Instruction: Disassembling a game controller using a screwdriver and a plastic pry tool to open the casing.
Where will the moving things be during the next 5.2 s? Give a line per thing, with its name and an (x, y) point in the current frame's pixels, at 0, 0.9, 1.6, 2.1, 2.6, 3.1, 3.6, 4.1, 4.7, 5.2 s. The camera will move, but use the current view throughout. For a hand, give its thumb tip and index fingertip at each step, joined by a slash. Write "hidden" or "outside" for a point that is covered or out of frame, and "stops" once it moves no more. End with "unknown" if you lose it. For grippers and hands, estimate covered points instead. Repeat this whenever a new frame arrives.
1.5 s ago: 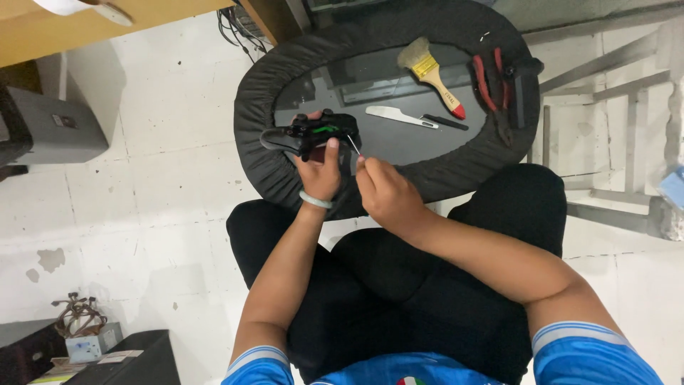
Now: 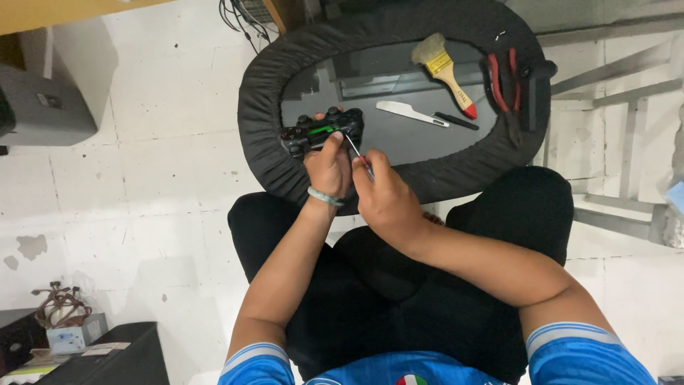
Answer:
black game controller: (323, 129) (319, 134) (330, 136) (333, 135) (327, 130) (322, 131) (319, 136) (322, 139) (314, 145) (321, 148)
small red-handled screwdriver: (360, 158) (363, 150) (376, 153) (379, 146) (397, 135) (390, 145) (395, 148) (399, 144) (375, 152) (375, 147)
left hand: (346, 131)/(321, 113) (352, 133)/(319, 115) (365, 139)/(323, 124) (360, 136)/(332, 120) (342, 135)/(324, 115) (329, 141)/(315, 114) (330, 151)/(313, 115) (339, 157)/(319, 116) (287, 134)/(309, 128) (290, 138)/(318, 131)
right hand: (361, 170)/(358, 163) (370, 163)/(359, 152) (386, 170)/(373, 161) (386, 157)/(373, 154) (400, 139)/(389, 131) (394, 148)/(384, 142) (399, 153)/(393, 148) (403, 152)/(397, 145) (376, 155)/(374, 154) (374, 148)/(364, 150)

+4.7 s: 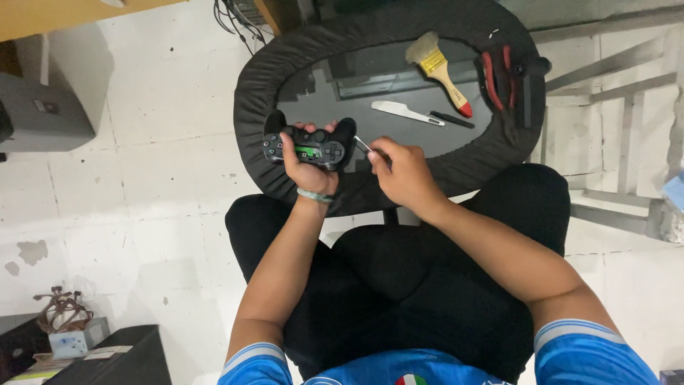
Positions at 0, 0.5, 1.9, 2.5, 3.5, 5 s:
black game controller: (308, 145) (314, 148) (317, 158) (320, 163) (334, 135) (365, 144)
small red-handled screwdriver: (369, 151) (369, 147) (381, 161) (386, 161) hidden hidden
left hand: (280, 135)/(303, 128) (284, 139)/(311, 132) (271, 175)/(329, 146) (300, 181)/(337, 155) (289, 125)/(342, 129) (371, 172)/(373, 141)
right hand: (370, 154)/(367, 153) (367, 147)/(358, 149) (364, 160)/(384, 175) (365, 170)/(395, 165) (361, 170)/(356, 136) (373, 170)/(378, 150)

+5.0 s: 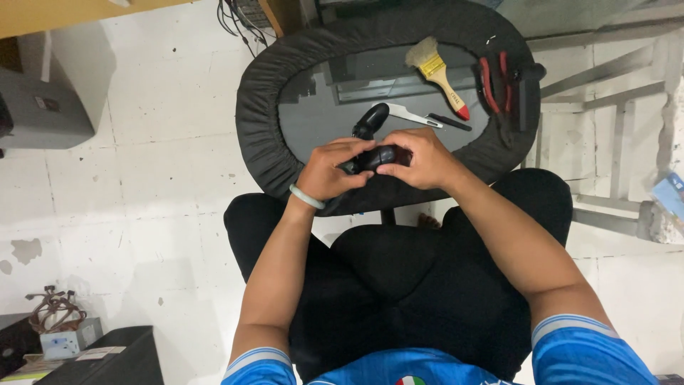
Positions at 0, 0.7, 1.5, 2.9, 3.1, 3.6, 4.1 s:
black game controller: (367, 144) (357, 111) (330, 119) (341, 116) (339, 115) (332, 117) (323, 118)
small red-handled screwdriver: hidden (390, 175) (381, 150) (374, 144) (373, 144) (375, 146) (369, 139)
left hand: (372, 172)/(374, 141) (337, 147)/(359, 121) (299, 131)/(315, 116) (344, 138)/(314, 107) (346, 138)/(313, 108) (344, 134)/(318, 117) (350, 133)/(316, 123)
right hand: (374, 169)/(378, 150) (361, 167)/(370, 143) (383, 155)/(377, 152) (388, 150)/(373, 143) (387, 153)/(373, 144) (388, 157)/(376, 143) (380, 150)/(371, 135)

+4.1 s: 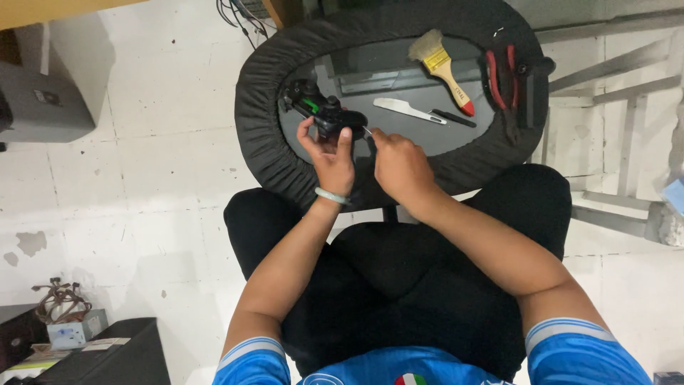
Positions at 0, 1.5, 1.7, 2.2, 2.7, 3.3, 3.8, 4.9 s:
black game controller: (323, 112) (331, 116) (331, 117) (335, 115) (334, 109) (347, 110) (351, 108) (364, 112)
small red-handled screwdriver: (371, 134) (384, 136) (380, 135) (387, 137) (377, 133) (389, 141) (394, 144) (387, 138)
left hand: (351, 128)/(316, 117) (353, 129)/(323, 114) (350, 130)/(322, 116) (363, 133)/(332, 116) (354, 126)/(323, 103) (358, 131)/(329, 99) (380, 150)/(363, 113) (321, 126)/(339, 96)
right hand: (382, 145)/(372, 130) (391, 141)/(391, 140) (388, 141)/(389, 142) (391, 140)/(392, 145) (379, 133)/(377, 141) (396, 140)/(394, 154) (403, 150)/(407, 150) (387, 136)/(385, 136)

